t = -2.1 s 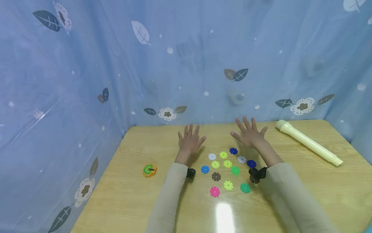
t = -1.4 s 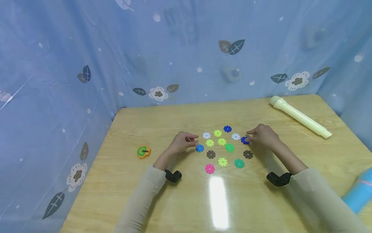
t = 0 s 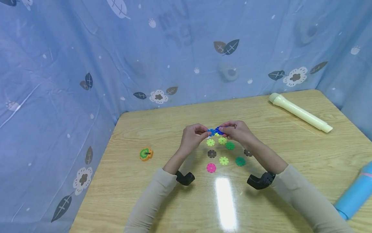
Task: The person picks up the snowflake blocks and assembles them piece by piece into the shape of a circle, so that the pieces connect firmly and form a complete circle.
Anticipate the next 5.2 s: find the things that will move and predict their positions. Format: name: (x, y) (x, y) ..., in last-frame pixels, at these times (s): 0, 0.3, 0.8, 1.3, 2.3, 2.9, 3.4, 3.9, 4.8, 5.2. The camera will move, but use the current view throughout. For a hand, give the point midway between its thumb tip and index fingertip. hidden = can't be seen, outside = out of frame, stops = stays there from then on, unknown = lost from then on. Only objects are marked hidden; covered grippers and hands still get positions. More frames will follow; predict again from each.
light blue snowflake block: (212, 133) (213, 133) (211, 134) (210, 135) (209, 138) (210, 137) (211, 137) (212, 138) (201, 142) (202, 142)
dark blue snowflake block: (219, 131) (219, 132) (219, 128) (215, 129) (214, 133) (215, 132) (217, 134) (216, 132) (204, 136) (206, 137)
brown snowflake block: (248, 153) (248, 153) (248, 153) (248, 153) (251, 151) (222, 133) (223, 133) (222, 129) (209, 130) (210, 130)
right hand: (221, 129) (221, 131) (220, 124) (223, 124) (254, 153) (227, 133) (225, 133) (222, 130) (238, 133) (238, 136)

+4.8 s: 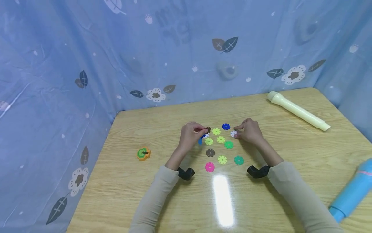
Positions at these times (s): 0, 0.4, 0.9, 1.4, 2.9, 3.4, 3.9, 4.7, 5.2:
dark blue snowflake block: (203, 136) (204, 136) (206, 137) hidden (202, 137) (202, 136) (202, 135) (197, 141) (195, 140)
brown snowflake block: (208, 129) (209, 130) (211, 129) (213, 130) hidden hidden hidden hidden (196, 134)
white snowflake block: (234, 134) (234, 134) (217, 128) (218, 130) (209, 127) (208, 126) (209, 125) (204, 128) (200, 129)
dark blue snowflake block: (226, 126) (226, 126) hidden hidden (226, 128) (221, 126) (216, 124) (210, 125) (204, 124)
right hand: (236, 132) (236, 135) (220, 125) (220, 127) (227, 129) (224, 126) (217, 125) (211, 126) (218, 125)

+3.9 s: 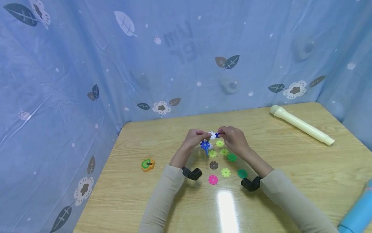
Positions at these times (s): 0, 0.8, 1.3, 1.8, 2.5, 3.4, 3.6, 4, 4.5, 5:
light blue snowflake block: (207, 151) (202, 157) (200, 156) (201, 156) (203, 156) (210, 168) (214, 170) (211, 167) (213, 168) (215, 168)
dark blue snowflake block: (205, 145) (200, 150) (198, 150) (198, 151) (200, 150) (204, 162) (208, 165) (204, 163) (206, 163) (208, 164)
brown snowflake block: hidden hidden (200, 144) (200, 144) hidden (204, 155) (206, 158) (202, 156) (205, 157) (206, 157)
white snowflake block: (212, 135) (207, 138) (204, 139) (203, 140) (205, 140) (204, 148) (205, 152) (201, 149) (203, 150) (204, 151)
dark blue snowflake block: (219, 135) (212, 136) (207, 135) (207, 135) (210, 135) (208, 144) (208, 146) (204, 144) (206, 144) (207, 144)
yellow-green snowflake block: (220, 144) (220, 144) (220, 144) (220, 144) (216, 134) (215, 140) (213, 141) (208, 139) (210, 140) (212, 140)
yellow-green snowflake block: (224, 152) (224, 152) (224, 152) (224, 152) (224, 152) (224, 152) (224, 152) (224, 152) (226, 150) (218, 138)
right hand: (219, 136) (214, 137) (221, 136) (222, 145) (219, 132) (214, 136) (215, 136) (228, 155) (228, 151) (220, 139)

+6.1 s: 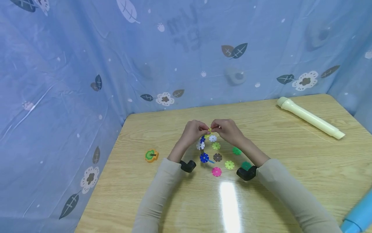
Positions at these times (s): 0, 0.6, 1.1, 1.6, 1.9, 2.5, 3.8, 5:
dark blue snowflake block: (204, 158) (203, 157) (205, 158) (206, 157) (202, 158) (204, 159) (206, 163) (216, 160)
brown snowflake block: (202, 152) (199, 152) (201, 153) (203, 152) (201, 152) (202, 153) (202, 157) (210, 155)
yellow-green snowflake block: (207, 136) (201, 135) (203, 136) (205, 135) (207, 136) (204, 135) (200, 138) (203, 137)
white snowflake block: (213, 138) (213, 138) (218, 133) (216, 127) (216, 129) (215, 130) (210, 130) (210, 127)
yellow-green snowflake block: (216, 146) (216, 146) (216, 146) (216, 146) (216, 146) (216, 146) (216, 146) (216, 125)
right hand: (213, 130) (212, 139) (219, 132) (218, 127) (218, 128) (216, 127) (218, 148) (219, 125)

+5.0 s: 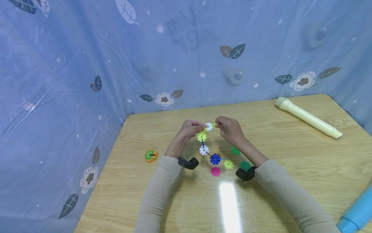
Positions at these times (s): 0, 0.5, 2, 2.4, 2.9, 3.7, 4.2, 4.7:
light blue snowflake block: hidden (221, 159) (225, 163) (226, 161) (227, 160) (220, 167) (219, 169) (218, 170)
dark blue snowflake block: (215, 159) (214, 159) (217, 164) (218, 163) (219, 162) (212, 168) (212, 171) (211, 173)
brown snowflake block: (209, 155) (209, 155) (211, 160) (211, 159) (212, 158) (206, 163) (206, 169) (204, 171)
white snowflake block: (204, 150) (204, 151) (205, 155) (206, 156) (206, 155) (201, 158) (200, 165) (198, 168)
dark blue snowflake block: (203, 144) (203, 144) (204, 149) (203, 149) (204, 149) (199, 151) (198, 160) (195, 162)
yellow-green snowflake block: (202, 137) (202, 138) (203, 143) (202, 144) (202, 143) (199, 144) (195, 152) (192, 155)
yellow-green snowflake block: (205, 131) (205, 133) (205, 138) (205, 138) (205, 138) (202, 139) (196, 146) (193, 149)
white snowflake block: (209, 127) (209, 128) (210, 134) (209, 134) (210, 133) (207, 136) (199, 140) (195, 143)
yellow-green snowflake block: (215, 125) (215, 126) (215, 130) (214, 131) (214, 129) (212, 132) (205, 136) (200, 138)
bright green snowflake block: (235, 151) (235, 151) (235, 151) (230, 132) (222, 128) (218, 132) (211, 136) (206, 136)
left hand: (207, 128) (207, 128) (215, 131) (213, 131) (214, 130) (212, 134) (210, 132) (205, 135)
right hand: (218, 125) (216, 126) (236, 150) (231, 134) (223, 127) (220, 131) (214, 133) (217, 154)

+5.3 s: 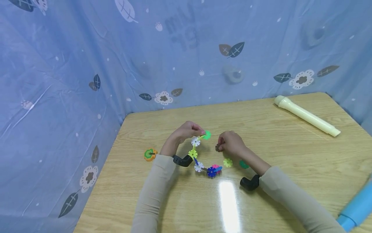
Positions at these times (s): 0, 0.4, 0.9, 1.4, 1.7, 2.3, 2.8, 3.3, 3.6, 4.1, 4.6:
light blue snowflake block: (219, 169) (221, 165) (223, 164) (227, 163) (227, 165) (218, 171) (220, 169) (226, 162) (227, 163) (226, 165) (228, 162)
dark blue snowflake block: (212, 172) (214, 169) (217, 168) (222, 168) (222, 170) (210, 176) (213, 174) (220, 168) (221, 169) (221, 169) (225, 168)
brown snowflake block: (205, 170) (207, 167) (210, 166) (215, 167) (215, 169) (203, 174) (206, 172) (213, 168) (214, 168) (214, 170) (218, 171)
white snowflake block: (199, 167) (201, 165) (204, 164) (208, 167) (208, 169) (196, 172) (199, 171) (206, 167) (207, 168) (208, 170) (212, 171)
dark blue snowflake block: (196, 161) (198, 159) (200, 159) (204, 162) (203, 164) (192, 166) (195, 166) (200, 162) (202, 163) (203, 165) (206, 169)
yellow-green snowflake block: (193, 154) (194, 153) (196, 152) (199, 156) (198, 158) (189, 159) (191, 160) (196, 157) (198, 157) (198, 161) (200, 164)
yellow-green snowflake block: (194, 148) (194, 146) (196, 146) (198, 149) (197, 152) (189, 153) (191, 154) (195, 151) (197, 151) (196, 153) (198, 158)
white snowflake block: (195, 142) (196, 140) (197, 139) (198, 143) (197, 145) (191, 147) (192, 147) (195, 145) (197, 146) (196, 147) (196, 152)
yellow-green snowflake block: (201, 137) (201, 135) (202, 134) (202, 138) (199, 139) (194, 142) (195, 142) (198, 140) (198, 141) (199, 142) (198, 146)
bright green snowflake block: (207, 135) (207, 133) (207, 132) (207, 133) (205, 136) (199, 140) (199, 139) (202, 136) (204, 137) (203, 140) (201, 141)
brown snowflake block: (219, 148) (214, 133) (213, 131) (213, 131) (209, 133) (207, 137) (207, 136) (209, 132) (211, 132) (210, 135) (206, 136)
pink snowflake block: (216, 168) (216, 168) (216, 168) (216, 168) (216, 168) (216, 168) (216, 157) (218, 134) (218, 132) (216, 135) (213, 136)
right hand: (220, 148) (216, 134) (213, 134) (213, 133) (212, 133) (217, 166) (218, 160) (219, 133) (218, 130) (216, 134) (213, 136)

